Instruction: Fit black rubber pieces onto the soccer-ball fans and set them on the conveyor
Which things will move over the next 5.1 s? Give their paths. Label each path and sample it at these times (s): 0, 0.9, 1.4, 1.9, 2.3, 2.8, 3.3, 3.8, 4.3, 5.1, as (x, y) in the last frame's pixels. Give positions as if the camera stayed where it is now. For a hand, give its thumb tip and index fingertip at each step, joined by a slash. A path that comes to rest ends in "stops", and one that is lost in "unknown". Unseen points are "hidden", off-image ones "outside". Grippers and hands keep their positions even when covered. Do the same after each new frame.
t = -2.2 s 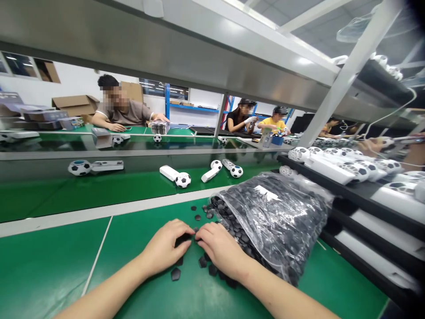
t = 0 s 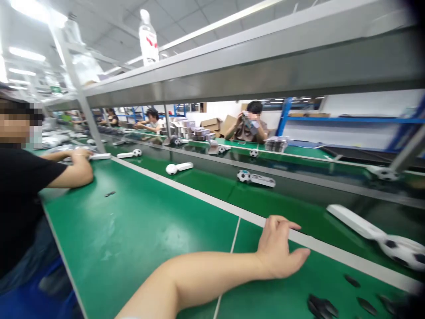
white soccer-ball fan: (179, 167) (186, 169) (199, 199) (250, 275) (290, 314) (295, 312) (301, 312) (281, 282) (283, 280) (284, 287)
black rubber pentagon piece: hidden hidden hidden outside outside outside (296, 318) (270, 288) (268, 286) (269, 299)
black rubber pentagon piece: hidden hidden hidden hidden hidden hidden hidden hidden (312, 308) outside
left hand: (308, 255)/(296, 227) (183, 173)/(181, 169) (201, 224)/(211, 202) outside/(271, 259) outside/(296, 280) outside/(299, 289) outside/(299, 296) (285, 312)/(291, 268) outside/(293, 273) outside/(300, 290)

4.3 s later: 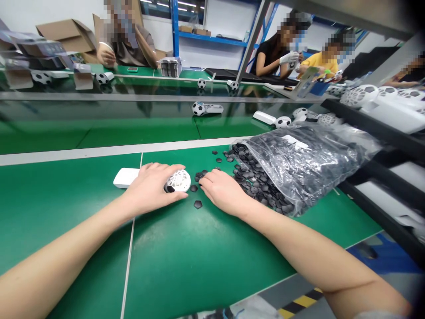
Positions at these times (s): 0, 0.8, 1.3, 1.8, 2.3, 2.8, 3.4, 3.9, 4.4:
white soccer-ball fan: (156, 180) (160, 183) (161, 183) (157, 176) (167, 180) (170, 181) (169, 180) (172, 174) (181, 178)
black rubber pentagon piece: (199, 180) (182, 200) (185, 195) (171, 192) (170, 202) (170, 201) hidden hidden hidden
black rubber pentagon piece: hidden hidden hidden (193, 188) (190, 191) (192, 191) (183, 198) (177, 191) (169, 196)
left hand: (186, 195)/(185, 169) (193, 208)/(190, 176) (195, 199)/(189, 181) (183, 199)/(180, 175) (179, 210)/(191, 183) (174, 207)/(187, 185) (187, 203)/(188, 189) (179, 195)/(185, 176) (180, 204)/(186, 185)
right hand: (203, 186)/(201, 185) (189, 200)/(180, 203) (187, 194)/(186, 176) (194, 189)/(193, 187) (194, 190)/(191, 192) (193, 192)/(192, 193) (184, 198)/(189, 195) (188, 213)/(192, 201) (204, 200)/(205, 199)

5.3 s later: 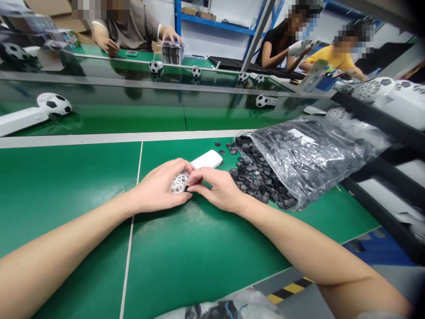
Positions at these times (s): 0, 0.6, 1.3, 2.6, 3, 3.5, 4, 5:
white soccer-ball fan: (194, 173) (192, 169) (157, 107) (260, 108) stops
handful of black rubber pieces: hidden hidden hidden hidden hidden hidden (247, 180) (221, 166)
left hand: (190, 193)/(195, 177) (188, 192)/(195, 169) (171, 138)/(155, 111) (173, 145)/(170, 137) (175, 149)/(175, 141) (195, 168)/(205, 156) (233, 156)/(224, 139) (225, 175)/(213, 171)
right hand: (190, 187)/(190, 187) (185, 185)/(195, 177) (193, 179)/(193, 173) (193, 185)/(193, 182) (193, 184)/(192, 180) (193, 184)/(194, 178) (250, 214)/(252, 177) (223, 159)/(226, 164)

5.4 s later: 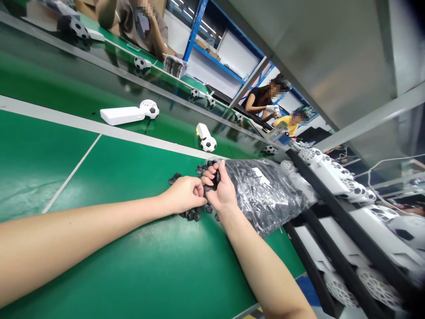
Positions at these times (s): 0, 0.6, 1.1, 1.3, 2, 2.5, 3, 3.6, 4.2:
handful of black rubber pieces: (211, 181) (203, 189) (194, 194) (191, 200) (191, 200) hidden hidden hidden hidden
left hand: (203, 201)/(200, 199) (204, 201)/(200, 199) (201, 190)/(202, 180) (197, 175)/(197, 172) (183, 155)/(188, 162) (191, 162)/(191, 167) (196, 171)/(194, 170) (195, 176)/(195, 174) (197, 173)/(194, 184)
right hand: (222, 159)/(217, 168) (231, 161)/(213, 176) (212, 177)/(204, 171) (210, 175)/(206, 170) (189, 189)/(186, 186) (179, 195)/(174, 195) (186, 194)/(179, 189) (184, 194)/(175, 190) (185, 192)/(172, 191)

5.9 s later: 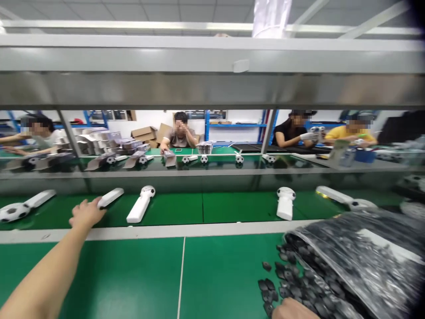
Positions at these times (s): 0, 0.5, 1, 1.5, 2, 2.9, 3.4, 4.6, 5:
white soccer-ball fan: (103, 201) (80, 222) outside outside outside outside outside (233, 306) (236, 308)
black rubber pentagon piece: hidden hidden hidden (263, 312) outside outside (227, 308) (229, 317) (229, 318)
left hand: (104, 205)/(100, 197) (95, 222)/(91, 217) outside/(179, 310) outside/(239, 262) outside/(246, 274) outside/(249, 280) (219, 300)/(236, 267) outside/(246, 283) outside/(244, 283)

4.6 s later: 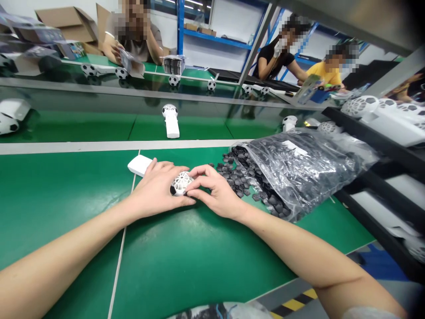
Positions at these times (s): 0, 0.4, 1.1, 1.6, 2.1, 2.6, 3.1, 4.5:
white soccer-ball fan: (165, 175) (166, 176) (165, 177) (167, 174) (176, 171) (182, 171) (190, 175) (193, 179)
black rubber pentagon piece: (187, 191) (187, 193) (187, 192) (178, 194) (171, 195) hidden hidden hidden
black rubber pentagon piece: hidden hidden hidden hidden hidden hidden (193, 185) (186, 192)
left hand: (194, 200)/(190, 173) (193, 196)/(188, 173) (194, 199)/(188, 175) (186, 202)/(189, 173) (185, 199)/(192, 180) (178, 196)/(190, 172) (173, 198)/(192, 174) (186, 197)/(191, 183)
right hand: (190, 192)/(187, 194) (189, 192)/(186, 170) (189, 192)/(185, 171) (207, 165)/(202, 163) (209, 172)/(207, 171) (210, 171)/(206, 172) (199, 185)/(192, 186) (184, 192)/(191, 190)

